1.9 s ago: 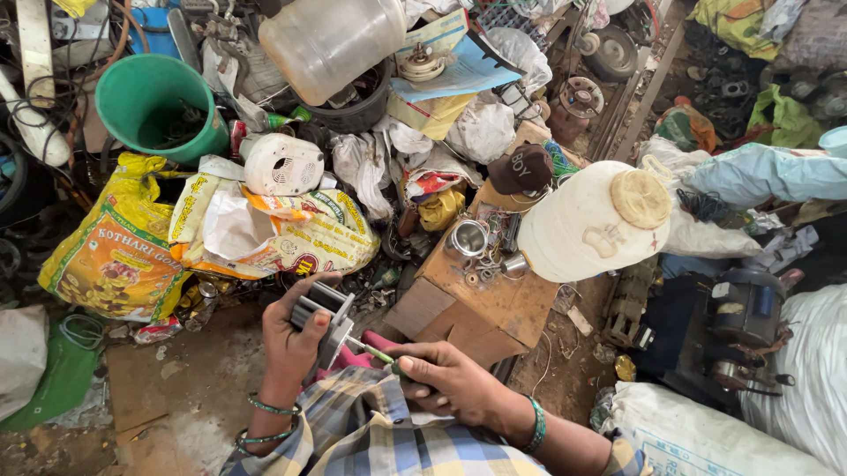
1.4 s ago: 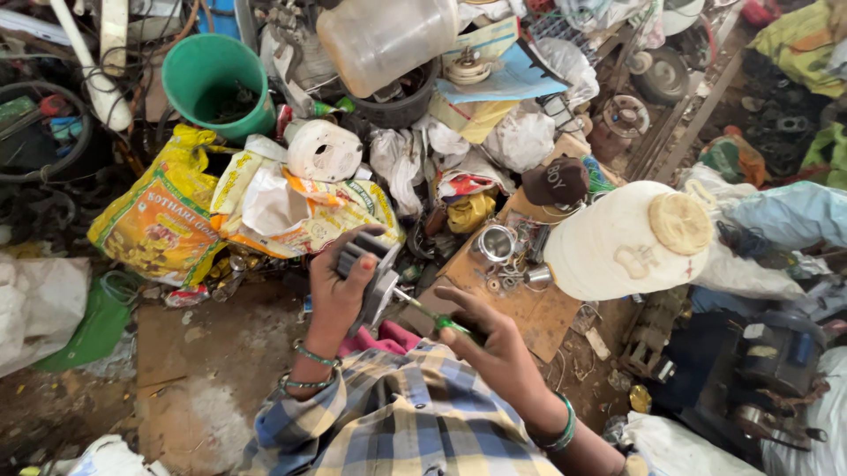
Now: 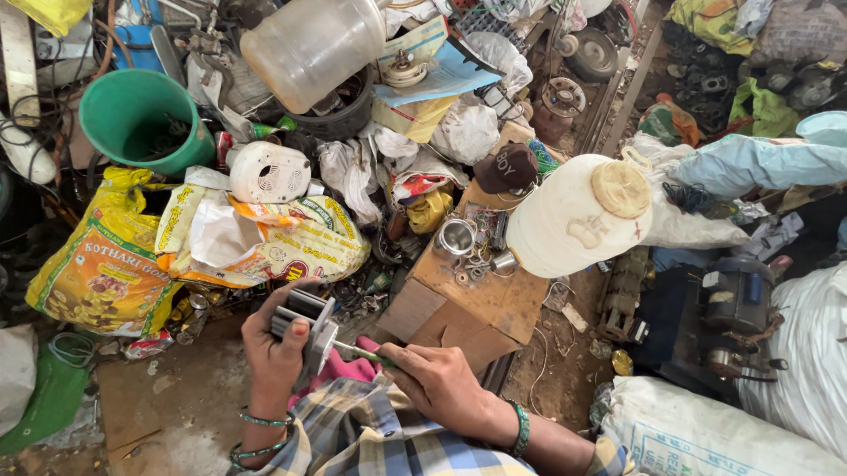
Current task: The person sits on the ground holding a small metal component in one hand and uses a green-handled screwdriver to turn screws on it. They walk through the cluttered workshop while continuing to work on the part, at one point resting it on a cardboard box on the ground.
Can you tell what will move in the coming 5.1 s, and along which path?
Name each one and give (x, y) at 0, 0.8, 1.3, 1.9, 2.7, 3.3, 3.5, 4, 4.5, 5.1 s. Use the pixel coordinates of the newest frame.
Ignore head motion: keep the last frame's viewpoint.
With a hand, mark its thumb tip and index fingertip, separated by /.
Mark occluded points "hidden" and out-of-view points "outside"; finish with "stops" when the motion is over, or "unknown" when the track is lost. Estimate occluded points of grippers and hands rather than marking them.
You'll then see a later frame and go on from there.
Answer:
grey finned metal component: (308, 328) (311, 331) (313, 326) (315, 328) (315, 310) (344, 300) (351, 295) (354, 298) (345, 295) (342, 291)
green-handled screwdriver: (381, 360) (382, 370) (379, 359) (381, 368) (396, 347) (403, 332) (405, 325) (409, 320) (444, 302) (408, 338)
left hand: (306, 323)/(312, 284) (310, 324)/(317, 286) (318, 316)/(319, 284) (319, 327)/(321, 282) (318, 300)/(324, 265) (328, 264)/(347, 256) (336, 261)/(357, 256) (315, 259)/(349, 273) (295, 255)/(343, 259) (294, 248)/(342, 253)
right hand: (388, 374)/(381, 348) (400, 354)/(382, 367) (383, 381)/(373, 338) (398, 361)/(371, 368) (411, 352)/(386, 337) (412, 347)/(401, 323) (412, 340)/(407, 320) (410, 331)/(413, 311) (444, 312)/(443, 289) (407, 350)/(402, 325)

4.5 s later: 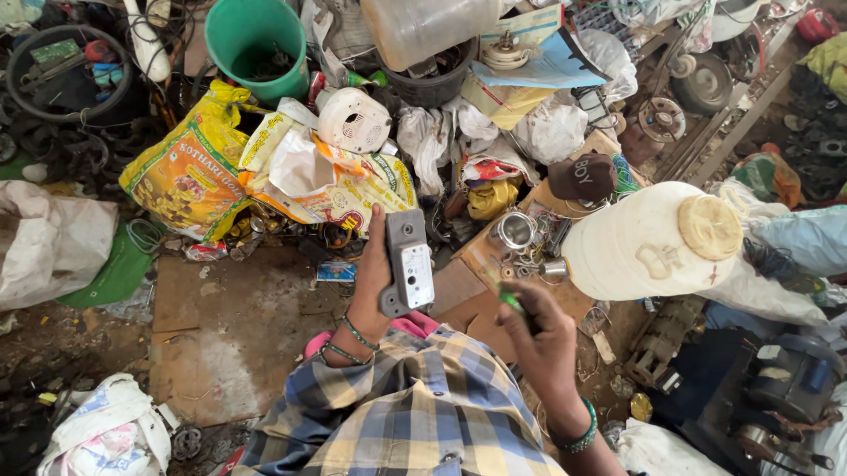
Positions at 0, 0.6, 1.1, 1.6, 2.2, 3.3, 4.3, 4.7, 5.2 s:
grey finned metal component: (409, 262) (409, 257) (405, 249) (412, 258) (400, 248) (397, 238) (400, 235) (401, 237) (405, 231)
green-handled screwdriver: (507, 296) (464, 320) (447, 308) (600, 255) (463, 313) (513, 298) (466, 275) (468, 275) (473, 284)
left hand: (374, 210)/(416, 227) (377, 203)/(418, 221) (360, 203)/(407, 215) (377, 215)/(416, 230) (361, 196)/(405, 211) (351, 188)/(399, 202) (363, 176)/(408, 197) (367, 181)/(407, 196) (405, 202)/(420, 191)
right hand: (505, 306)/(510, 283) (461, 332)/(461, 306) (445, 320)/(448, 296) (598, 262)/(603, 246) (460, 327)/(457, 304) (520, 311)/(522, 281) (465, 291)/(461, 264) (467, 293)/(464, 264) (492, 291)/(471, 277)

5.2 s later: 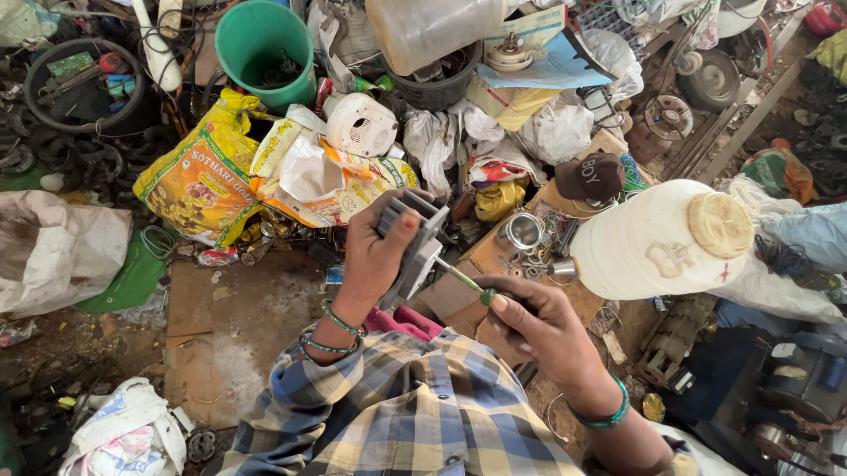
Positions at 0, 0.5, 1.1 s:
green-handled screwdriver: (483, 294) (489, 290) (479, 272)
left hand: (415, 216)/(428, 203) (429, 216)/(432, 196) (417, 205)/(422, 178)
right hand: (502, 301)/(480, 287) (492, 310)/(488, 272) (493, 308)/(484, 259)

